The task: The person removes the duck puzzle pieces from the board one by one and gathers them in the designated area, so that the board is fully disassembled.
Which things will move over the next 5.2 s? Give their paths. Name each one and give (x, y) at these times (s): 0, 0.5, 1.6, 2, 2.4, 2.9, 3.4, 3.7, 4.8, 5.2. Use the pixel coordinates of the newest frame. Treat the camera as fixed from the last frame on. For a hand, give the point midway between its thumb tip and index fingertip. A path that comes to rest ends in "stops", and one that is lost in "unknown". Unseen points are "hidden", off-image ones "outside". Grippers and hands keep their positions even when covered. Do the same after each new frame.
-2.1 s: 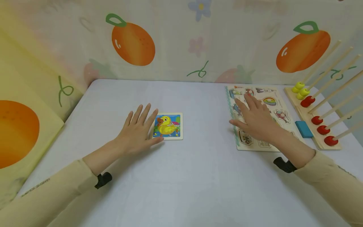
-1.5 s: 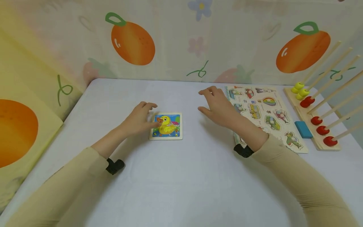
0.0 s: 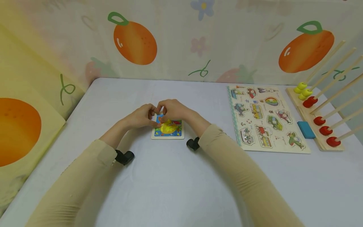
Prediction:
blue puzzle piece with orange beak: (161, 117) (160, 118) (160, 118) (160, 117) (160, 118) (160, 118) (160, 117) (160, 116) (189, 111) (194, 113)
right hand: (156, 118) (156, 118) (156, 117) (156, 118) (156, 119) (156, 118) (155, 117) (156, 114) (186, 108) (191, 110)

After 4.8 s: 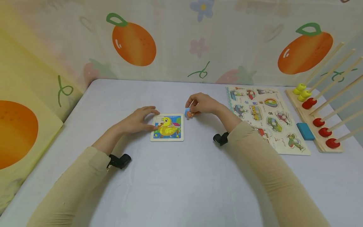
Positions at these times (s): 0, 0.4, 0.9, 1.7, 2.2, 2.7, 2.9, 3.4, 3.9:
right hand: (185, 109) (190, 111) (189, 109) (189, 107) (185, 103) (173, 109) (169, 113) (164, 120) (163, 121)

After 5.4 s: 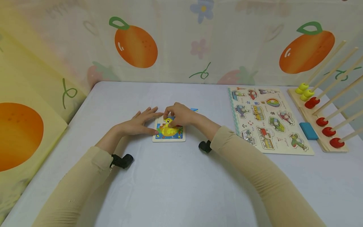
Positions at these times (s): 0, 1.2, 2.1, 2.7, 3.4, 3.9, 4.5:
duck head puzzle piece: (169, 120) (169, 119) (169, 118) (174, 114) (193, 110) (203, 112) (204, 112)
right hand: (163, 123) (165, 122) (166, 121) (171, 113) (190, 108) (201, 109) (202, 110)

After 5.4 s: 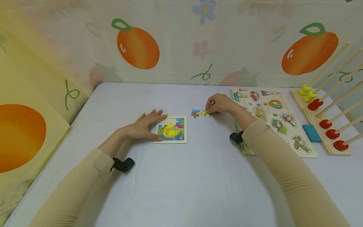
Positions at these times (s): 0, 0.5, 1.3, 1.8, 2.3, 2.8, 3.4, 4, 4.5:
right hand: (204, 111) (203, 105) (185, 113) (178, 118) (175, 123) (175, 125) (175, 125) (174, 125) (175, 122)

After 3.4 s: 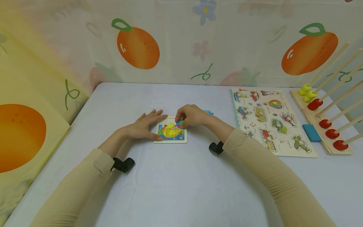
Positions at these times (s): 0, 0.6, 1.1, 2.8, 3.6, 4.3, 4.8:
blue and green corner puzzle piece: (180, 122) (180, 121) (180, 120) (202, 106) (220, 111) (219, 114) (218, 114)
right hand: (175, 125) (175, 125) (175, 122) (198, 104) (215, 108) (215, 111) (215, 111)

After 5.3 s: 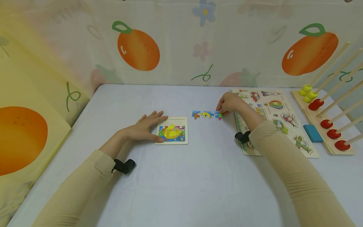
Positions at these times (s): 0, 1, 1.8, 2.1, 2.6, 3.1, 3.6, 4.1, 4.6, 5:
right hand: (215, 112) (203, 106) (176, 114) (167, 120) (163, 127) stops

